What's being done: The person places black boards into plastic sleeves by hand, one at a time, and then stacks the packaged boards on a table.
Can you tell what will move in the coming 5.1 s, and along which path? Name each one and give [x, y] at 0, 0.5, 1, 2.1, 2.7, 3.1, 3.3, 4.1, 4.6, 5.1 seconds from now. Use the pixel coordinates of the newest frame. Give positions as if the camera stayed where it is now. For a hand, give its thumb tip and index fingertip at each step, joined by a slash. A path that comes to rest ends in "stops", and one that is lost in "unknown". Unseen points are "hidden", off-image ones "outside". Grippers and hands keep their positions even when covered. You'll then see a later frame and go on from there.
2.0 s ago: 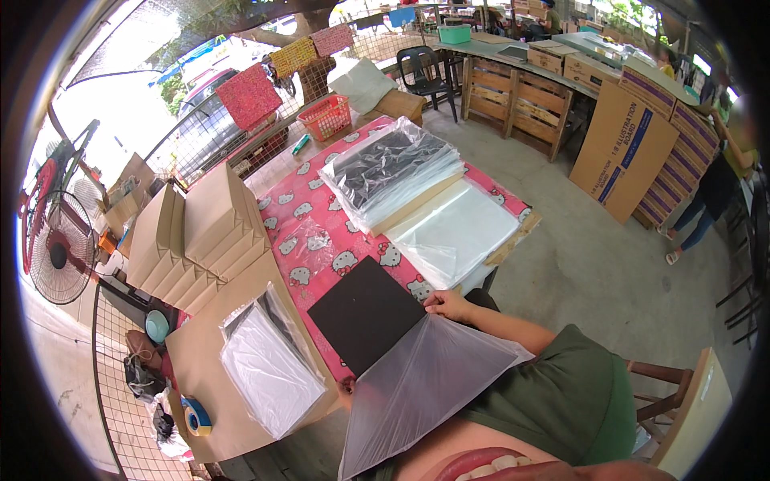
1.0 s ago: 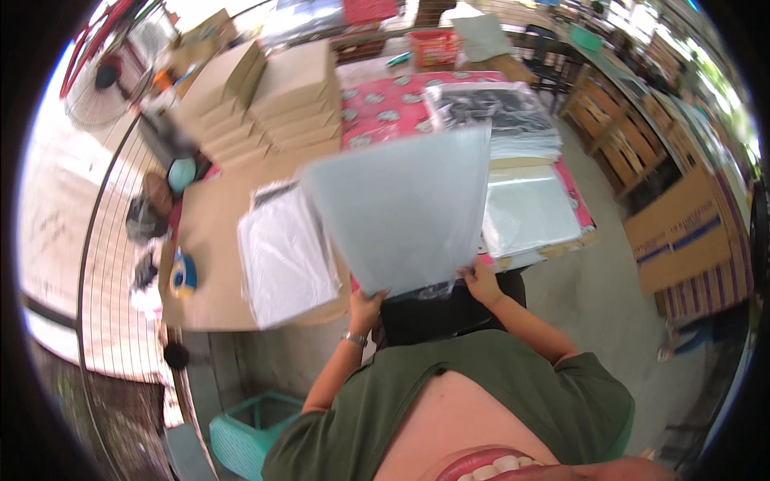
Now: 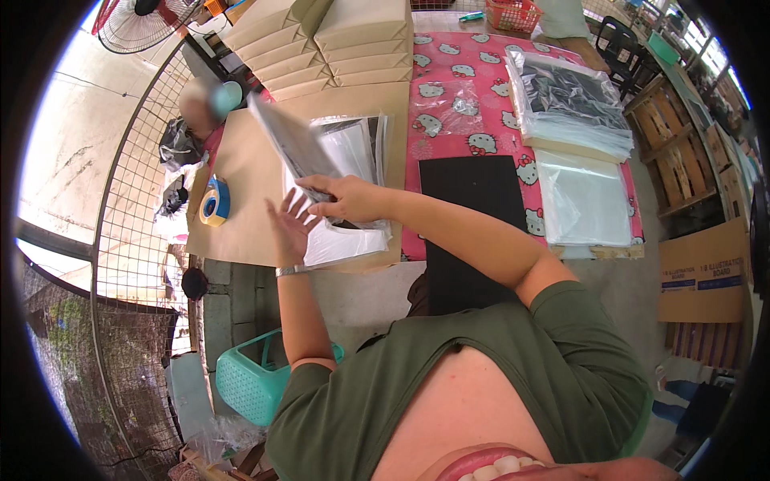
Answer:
black and white board in a clear sleeve: [295, 150] [312, 195] [340, 171] hidden hidden hidden hidden hidden hidden hidden
bundle of sleeved black boards: [349, 174] [349, 174] [349, 174] [462, 137] [508, 181] [490, 163] [475, 149] [455, 147] [441, 225] [473, 213]
left hand: [266, 203]/[293, 190] [293, 223]/[290, 217] [303, 197]/[292, 199] [412, 194]/[403, 174] [418, 156]/[362, 96] [405, 130]/[389, 92] [422, 169]/[410, 149] [434, 223]/[424, 209] [513, 252]/[526, 225] [497, 217]/[481, 214]
right hand: [320, 213]/[312, 181] [378, 228]/[379, 216] [371, 200]/[374, 209] [510, 211]/[514, 196] [566, 181]/[609, 140] [563, 136]/[572, 115] [538, 166]/[547, 146] [501, 221]/[514, 207] [544, 219]/[538, 205] [576, 222]/[574, 218]

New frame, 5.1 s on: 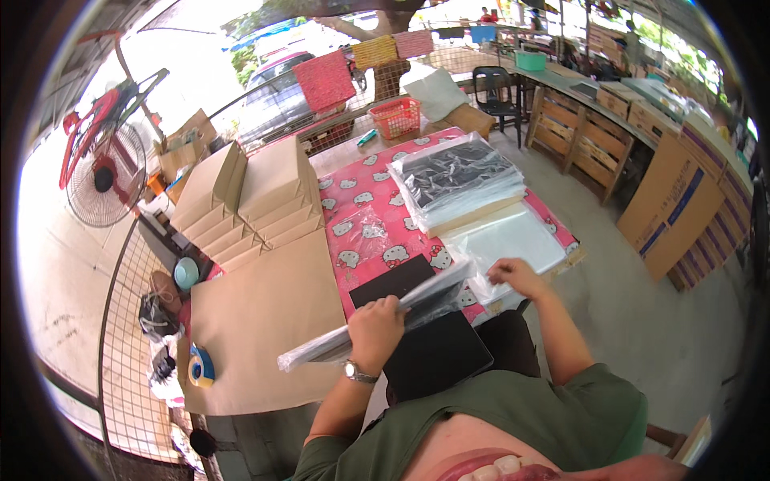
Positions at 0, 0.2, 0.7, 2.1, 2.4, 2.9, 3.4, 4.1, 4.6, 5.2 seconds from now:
bundle of sleeved black boards: [385, 315] [418, 273] [396, 280] [374, 289] [373, 276] [379, 277] [404, 316] [411, 311] [407, 316] [394, 311]
left hand: [406, 309]/[391, 313] [376, 293]/[363, 294] [325, 289]/[311, 273] [344, 328]/[340, 321] [333, 302]/[334, 295] [261, 310]/[262, 294] [386, 323]/[367, 281] [381, 325]/[359, 291] [316, 318]/[313, 313] [323, 307]/[314, 292]
right hand: [492, 275]/[491, 272] [475, 290]/[482, 264] [433, 240]/[438, 202] [432, 319]/[436, 282] [430, 290]/[431, 268] [458, 271]/[447, 250] [444, 300]/[442, 288] [453, 301]/[449, 283] [423, 305]/[425, 293] [412, 306]/[419, 290]

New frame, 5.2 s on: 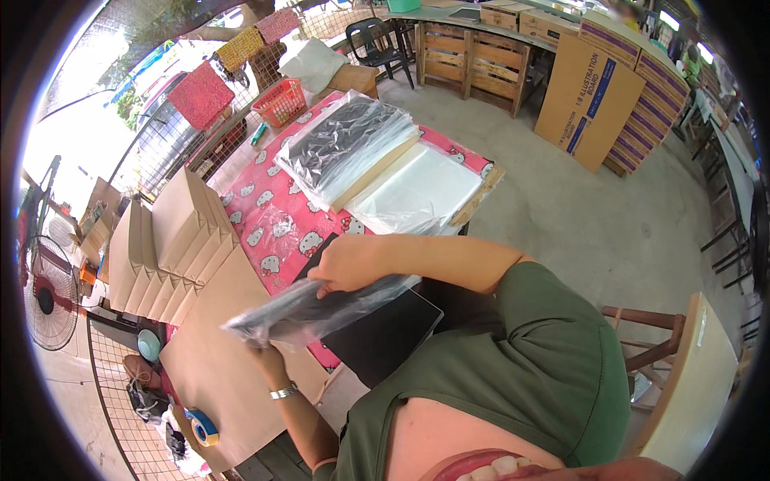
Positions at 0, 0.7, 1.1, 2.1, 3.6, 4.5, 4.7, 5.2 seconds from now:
bundle of sleeved black boards: [319, 307] [322, 282] [309, 279] [355, 295] [322, 281] [305, 261] [284, 152] [341, 134]
left hand: [258, 329]/[245, 318] [284, 249]/[282, 238] [236, 346]/[203, 333] [235, 332]/[228, 306] [312, 327]/[294, 313] [256, 331]/[269, 317] [282, 340]/[279, 340] [283, 340]/[284, 341]
right hand: [325, 299]/[328, 280] [303, 258]/[293, 218] [321, 248]/[318, 232] [344, 251]/[337, 231] [394, 289]/[386, 249] [337, 239]/[339, 230] [318, 141]/[325, 137] [343, 141]/[353, 148]

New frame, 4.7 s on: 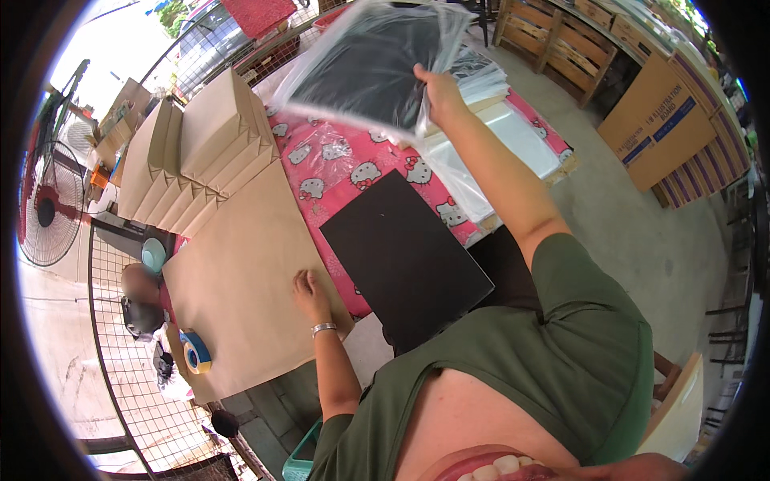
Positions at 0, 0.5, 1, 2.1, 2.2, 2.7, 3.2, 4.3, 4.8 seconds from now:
bundle of sleeved black boards: [373, 66] [430, 68] stops
clear plastic sleeve: hidden hidden [491, 156] [489, 157] [491, 157] [492, 161] [492, 160] [458, 263] [429, 267]
left hand: [308, 272]/[303, 272] [309, 273]/[309, 273] [307, 271]/[305, 271] [382, 278]/[364, 264] [392, 280]/[381, 268] [404, 288]/[399, 278] [408, 289]/[405, 278] [405, 268]/[404, 260] [398, 261]/[387, 245]
right hand: [415, 66]/[419, 64] [428, 75]/[434, 86] [469, 178]/[470, 165] [475, 194]/[485, 189] [473, 193]/[482, 189] [475, 193]/[479, 188] [482, 163]/[489, 160] [415, 257]/[407, 251] [425, 231]/[423, 229]

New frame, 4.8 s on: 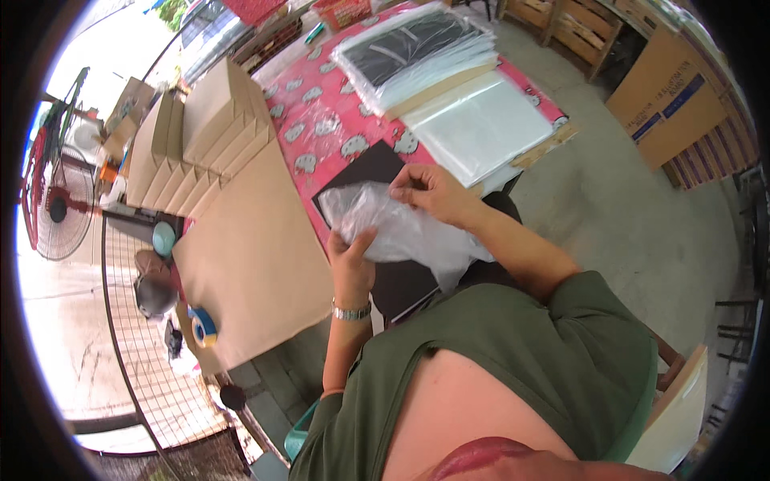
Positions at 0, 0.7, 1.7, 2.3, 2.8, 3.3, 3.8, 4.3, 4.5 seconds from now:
clear plastic sleeve: [403, 231] [387, 263] [429, 259] [416, 256] [380, 279] [376, 279] [390, 256] [387, 244] [413, 234]
left hand: [370, 224]/[359, 210] [315, 249]/[320, 229] [339, 266]/[343, 251] [339, 266]/[348, 253] [286, 262]/[294, 250] [265, 281]/[279, 267] [295, 264]/[305, 250] [290, 267]/[305, 245] [345, 283]/[358, 271]
right hand: [394, 195]/[394, 193] [364, 225]/[370, 231] [405, 201]/[402, 209] [426, 187]/[414, 201] [432, 273]/[420, 276] [431, 245]/[427, 251] [445, 215]/[448, 223] [442, 207]/[433, 210] [432, 158]/[419, 146]

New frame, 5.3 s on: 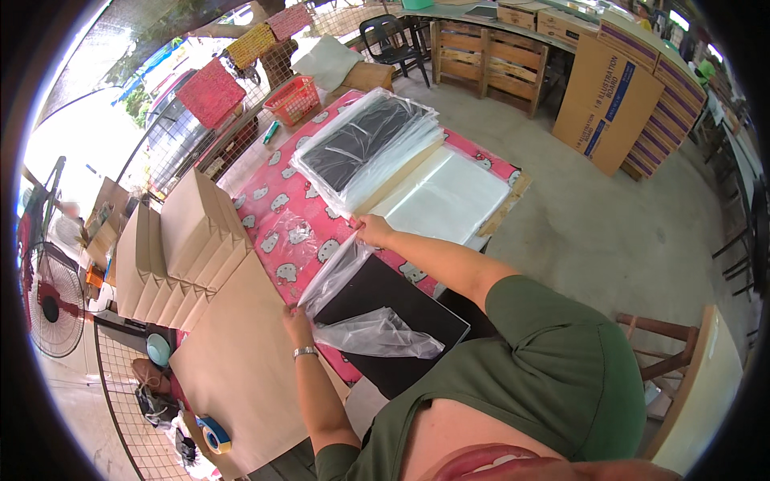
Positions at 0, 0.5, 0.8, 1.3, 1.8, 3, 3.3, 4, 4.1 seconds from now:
clear plastic sleeve: [355, 315] [356, 313] [347, 312] [338, 361] [413, 385] [421, 364] [399, 340] [362, 302] [368, 303]
black board with white back: [387, 315] [387, 315] [369, 314] [382, 429] [440, 411] [426, 387] [403, 360] [371, 311] [377, 309]
left hand: [302, 303]/[300, 303] [301, 308]/[304, 308] [288, 311]/[294, 313] [250, 388]/[252, 378] [349, 394]/[350, 394] [378, 390]/[374, 375] [375, 364]/[368, 358] [378, 372]/[380, 371] [378, 373]/[381, 373]
right hand: [363, 233]/[360, 227] [357, 244]/[359, 243] [346, 236]/[349, 233] [406, 261]/[370, 242] [450, 305]/[438, 302] [450, 322]/[435, 322] [421, 309]/[413, 300] [427, 298]/[418, 280] [437, 259]/[426, 244]

